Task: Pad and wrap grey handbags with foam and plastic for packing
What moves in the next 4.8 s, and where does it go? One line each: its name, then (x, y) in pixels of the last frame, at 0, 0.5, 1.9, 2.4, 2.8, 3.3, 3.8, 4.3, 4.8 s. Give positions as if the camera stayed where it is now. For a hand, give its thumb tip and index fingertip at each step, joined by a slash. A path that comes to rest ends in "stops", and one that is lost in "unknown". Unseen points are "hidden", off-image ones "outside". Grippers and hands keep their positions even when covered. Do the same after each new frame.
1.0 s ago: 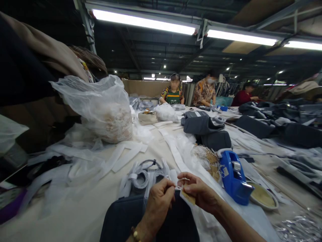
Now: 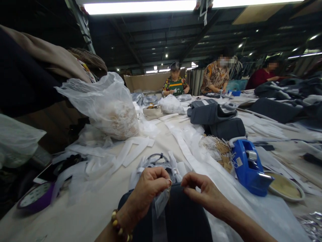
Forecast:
brown paper hang tag with string: (164, 200) (171, 194) (174, 214) (180, 216) outside outside (206, 219) (195, 197) (205, 217)
left hand: (170, 184)/(168, 187) (168, 189)/(167, 192) (159, 191)/(159, 193) (161, 192)/(164, 189) (157, 185)/(160, 176) (156, 182)/(158, 174) (156, 184)/(157, 176) (157, 190)/(157, 179) (161, 197)/(161, 185)
right hand: (185, 191)/(182, 190) (175, 201)/(170, 201) (171, 204)/(173, 204) (177, 192)/(180, 197) (181, 226)/(177, 198) outside/(182, 216) (196, 217)/(189, 206) (194, 205)/(190, 201) (214, 226)/(196, 198)

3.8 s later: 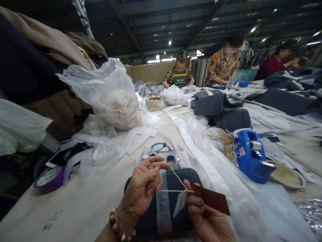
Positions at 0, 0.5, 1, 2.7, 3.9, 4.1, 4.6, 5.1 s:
brown paper hang tag with string: (210, 198) (199, 180) (207, 196) (183, 188) hidden hidden hidden hidden
grey handbag with plastic band: (164, 198) (164, 198) (164, 198) (164, 198) (163, 170) (163, 169) (162, 168) (158, 162)
left hand: (162, 167)/(162, 160) (162, 172)/(162, 163) (167, 178)/(166, 168) (169, 165)/(170, 164) (162, 146)/(165, 149) (161, 146)/(165, 149) (161, 146)/(165, 149) (162, 140)/(162, 144)
right hand: (199, 197)/(192, 188) (197, 187)/(193, 184) (216, 205)/(200, 181) (181, 175)/(182, 190) (165, 146)/(165, 149) (165, 147)/(165, 150) (165, 146)/(166, 150) (174, 141)/(172, 143)

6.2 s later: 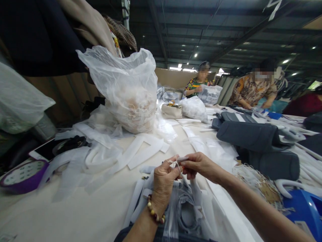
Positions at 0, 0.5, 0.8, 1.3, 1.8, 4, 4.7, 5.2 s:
brown paper hang tag with string: (180, 161) (178, 169) (177, 168) (200, 185) (187, 168) hidden hidden hidden
grey handbag with plastic band: (172, 220) (172, 220) (172, 220) (169, 222) outside hidden (246, 95) (240, 117)
left hand: (182, 166)/(178, 157) (177, 169)/(180, 167) (176, 169)/(178, 174) (193, 184)/(197, 185) (176, 171)/(160, 144) unknown
right hand: (180, 164)/(180, 169) (175, 174)/(179, 163) (184, 164)/(184, 166) (180, 175)/(178, 175) (196, 166)/(193, 168) unknown

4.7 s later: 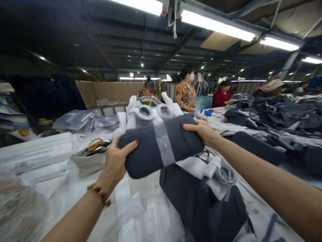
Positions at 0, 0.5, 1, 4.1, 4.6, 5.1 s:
grey handbag with plastic band: (161, 140) (181, 138) (178, 137) stops
right hand: (183, 129)/(182, 125) (192, 133)/(193, 136) (233, 155)/(233, 157) unknown

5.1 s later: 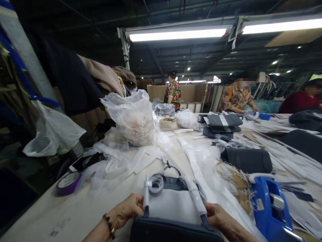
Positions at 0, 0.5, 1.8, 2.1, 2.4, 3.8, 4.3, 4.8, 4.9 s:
grey handbag with white foam padding: (175, 218) (173, 207) (174, 228) (175, 230) (175, 231) (173, 224) (172, 213) (180, 208) (181, 206)
left hand: (147, 219)/(149, 213) (150, 205)/(146, 206) (145, 207)/(141, 213) (146, 231)/(152, 215) (149, 223)/(152, 220) (152, 206)/(151, 193) (177, 179)/(177, 179) (175, 176)/(176, 180) (176, 176)/(176, 181)

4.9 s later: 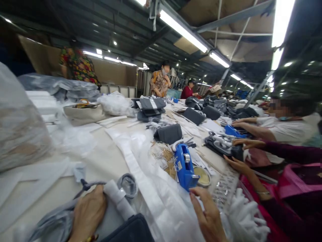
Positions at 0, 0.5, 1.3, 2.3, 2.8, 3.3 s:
grey handbag with white foam padding: (113, 229) outside (103, 233) (106, 230) (102, 239) outside
clear plastic strip: hidden hidden hidden hidden (155, 172) (141, 211)
right hand: (191, 198)/(188, 192) (202, 175)/(202, 174) (162, 152)/(163, 154) unknown

